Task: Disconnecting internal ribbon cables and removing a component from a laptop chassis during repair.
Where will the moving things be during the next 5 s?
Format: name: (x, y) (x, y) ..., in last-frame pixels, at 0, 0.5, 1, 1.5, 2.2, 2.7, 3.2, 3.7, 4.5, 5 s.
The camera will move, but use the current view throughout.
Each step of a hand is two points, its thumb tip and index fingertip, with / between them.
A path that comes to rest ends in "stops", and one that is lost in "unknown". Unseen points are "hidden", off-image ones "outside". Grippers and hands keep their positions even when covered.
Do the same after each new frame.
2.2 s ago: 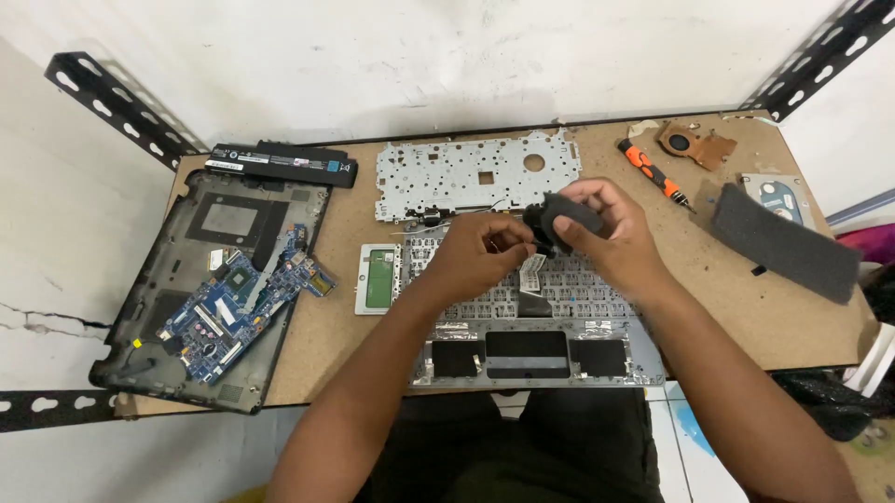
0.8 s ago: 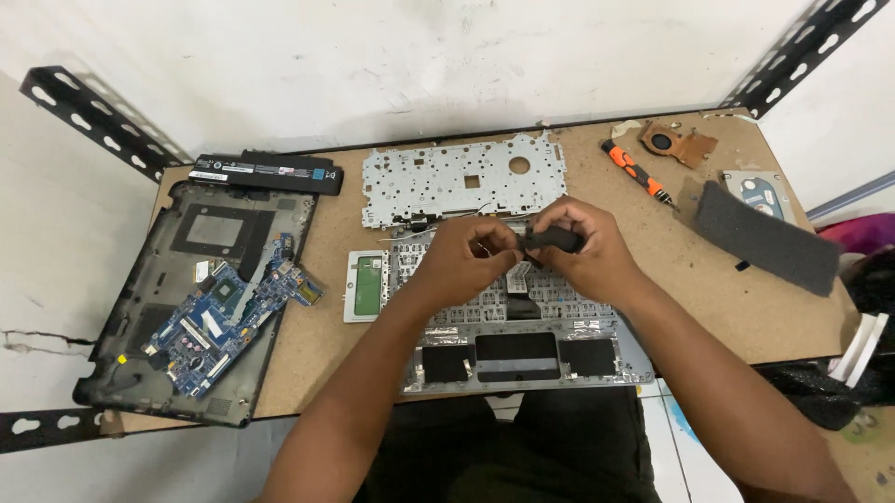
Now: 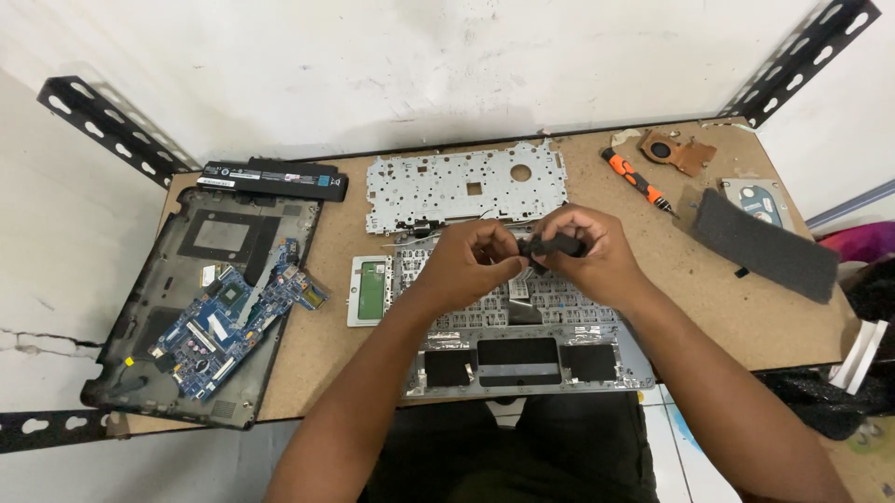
right hand: (533, 257)/(539, 241) (530, 258)/(537, 237) (538, 244)/(543, 215) (528, 257)/(531, 224) (538, 243)/(540, 215) (537, 243)/(540, 220) (531, 254)/(532, 225) (540, 242)/(541, 218) (532, 255)/(531, 229) (538, 244)/(539, 221)

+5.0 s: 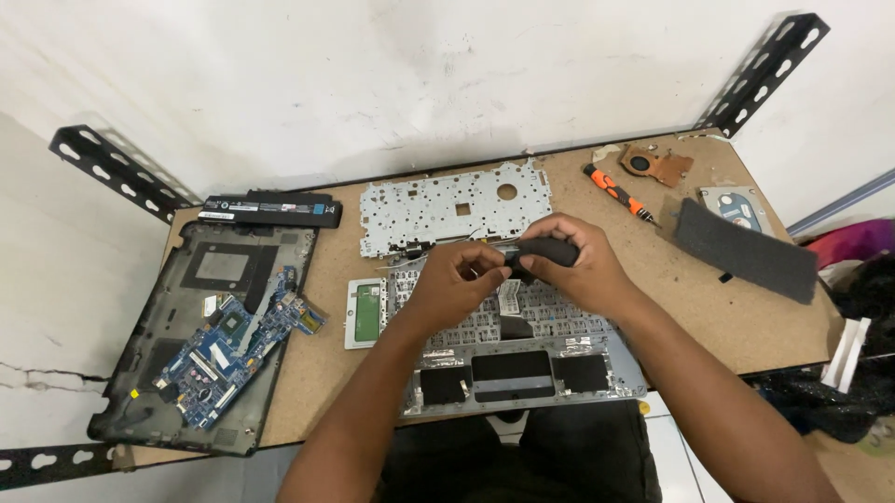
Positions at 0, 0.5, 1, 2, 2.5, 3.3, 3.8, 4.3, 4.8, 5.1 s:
right hand: (524, 260)/(523, 238) (521, 260)/(524, 231) (519, 272)/(518, 245) (518, 272)/(514, 243) (523, 263)/(521, 241) (520, 271)/(516, 248) (523, 253)/(522, 231) (530, 236)/(525, 221) (513, 278)/(509, 247) (515, 274)/(509, 253)

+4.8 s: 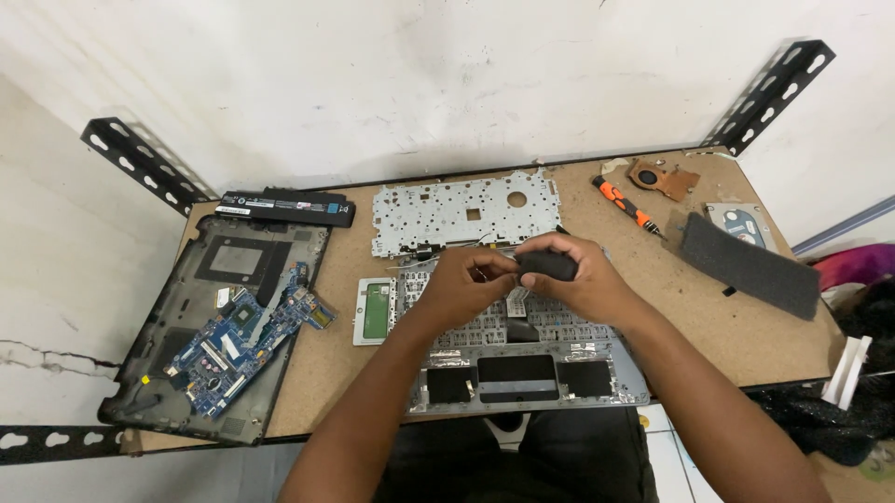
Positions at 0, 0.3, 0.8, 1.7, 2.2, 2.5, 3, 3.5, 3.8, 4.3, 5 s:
small dark gray foam sponge: (547, 264) (547, 266) (559, 261) (549, 264) (557, 259) (560, 244) (542, 266) (549, 266) (559, 254) (553, 256) (552, 265)
right hand: (522, 281)/(519, 251) (524, 277)/(519, 257) (534, 263)/(534, 257) (526, 274)/(523, 252) (532, 266)/(533, 246) (550, 233)/(544, 219) (529, 271)/(537, 241) (528, 266)/(537, 249) (537, 249)/(545, 232) (532, 255)/(532, 229) (529, 277)/(523, 249)

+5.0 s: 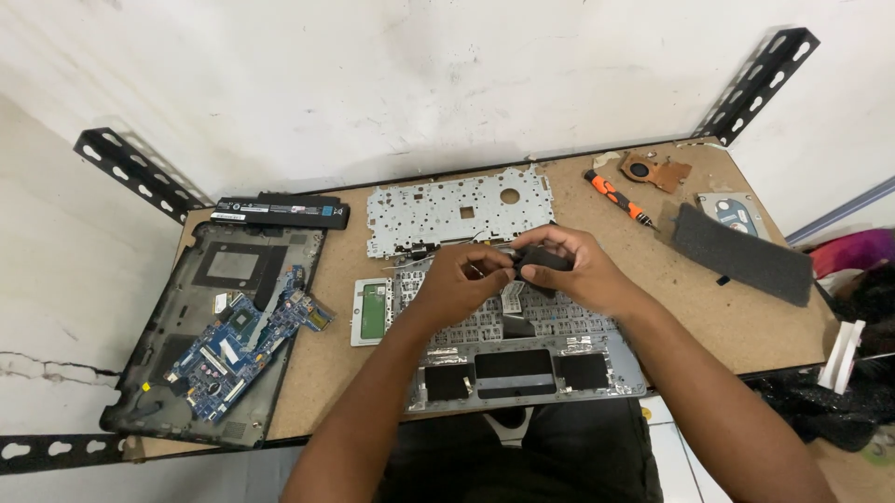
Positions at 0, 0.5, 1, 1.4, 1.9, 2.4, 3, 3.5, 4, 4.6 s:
right hand: (522, 272)/(516, 245) (528, 260)/(526, 238) (528, 266)/(523, 240) (528, 270)/(521, 240) (530, 264)/(527, 238) (527, 272)/(522, 242) (541, 276)/(523, 239) (538, 274)/(523, 238) (549, 284)/(517, 219) (536, 281)/(519, 234)

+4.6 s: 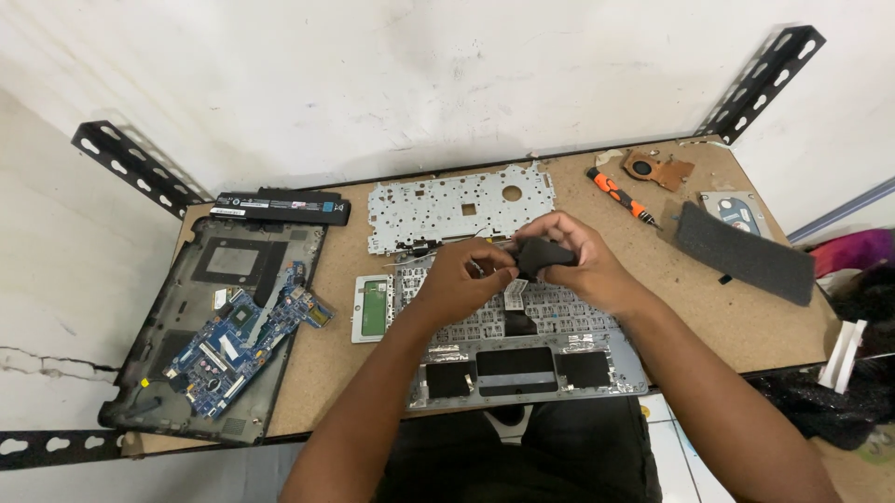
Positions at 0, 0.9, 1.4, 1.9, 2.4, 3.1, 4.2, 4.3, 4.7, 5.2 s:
small dark gray foam sponge: (543, 256) (559, 237) (543, 261) (553, 253) (548, 241) (559, 234) (562, 236) (560, 237) (565, 238) (572, 227)
left hand: (509, 270)/(515, 261) (503, 270)/(510, 268) (502, 270)/(507, 267) (502, 270)/(507, 266) (506, 270)/(514, 263) (507, 272)/(513, 265) (502, 278)/(508, 276) (500, 279)/(506, 279) (505, 284)/(509, 280) (506, 288)/(508, 284)
right hand: (539, 279)/(521, 231) (543, 247)/(547, 219) (531, 283)/(526, 242) (536, 272)/(530, 232) (531, 250)/(531, 217) (543, 231)/(552, 209) (545, 252)/(544, 210) (545, 255)/(539, 218) (554, 256)/(541, 225) (559, 233)/(554, 207)

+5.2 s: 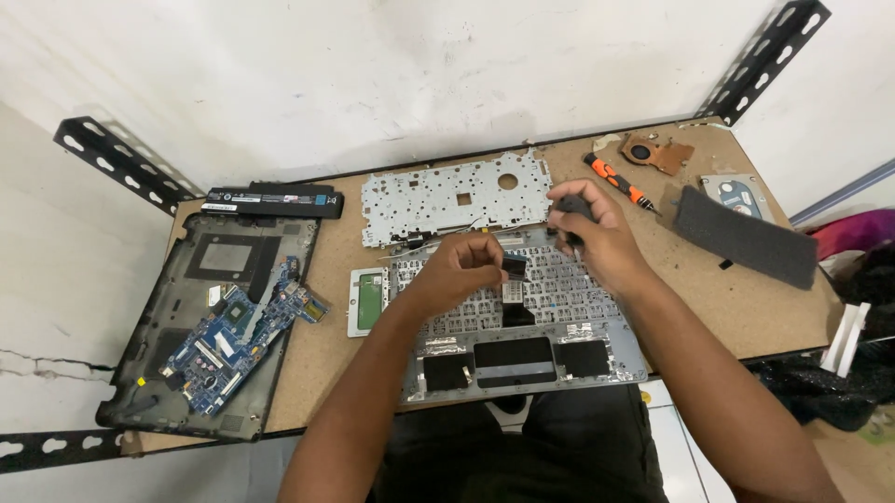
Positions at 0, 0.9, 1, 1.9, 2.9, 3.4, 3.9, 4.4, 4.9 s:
small dark gray foam sponge: (571, 214) (567, 211) (554, 221) (539, 245) (536, 234) (551, 216) (548, 226) stops
black keyboard ribbon cable with white label: (513, 286) (532, 313) (530, 323) (533, 345) stops
left hand: (504, 278)/(506, 274) (527, 324)/(523, 315) (523, 336)/(519, 331) (536, 369)/(535, 363) stops
right hand: (557, 220)/(552, 194) (545, 224)/(564, 202) (536, 231)/(545, 208) (532, 256)/(532, 239) (529, 243)/(526, 226) (549, 219)/(549, 200) (545, 231)/(537, 211) (550, 235)/(534, 217) (559, 226)/(539, 217)

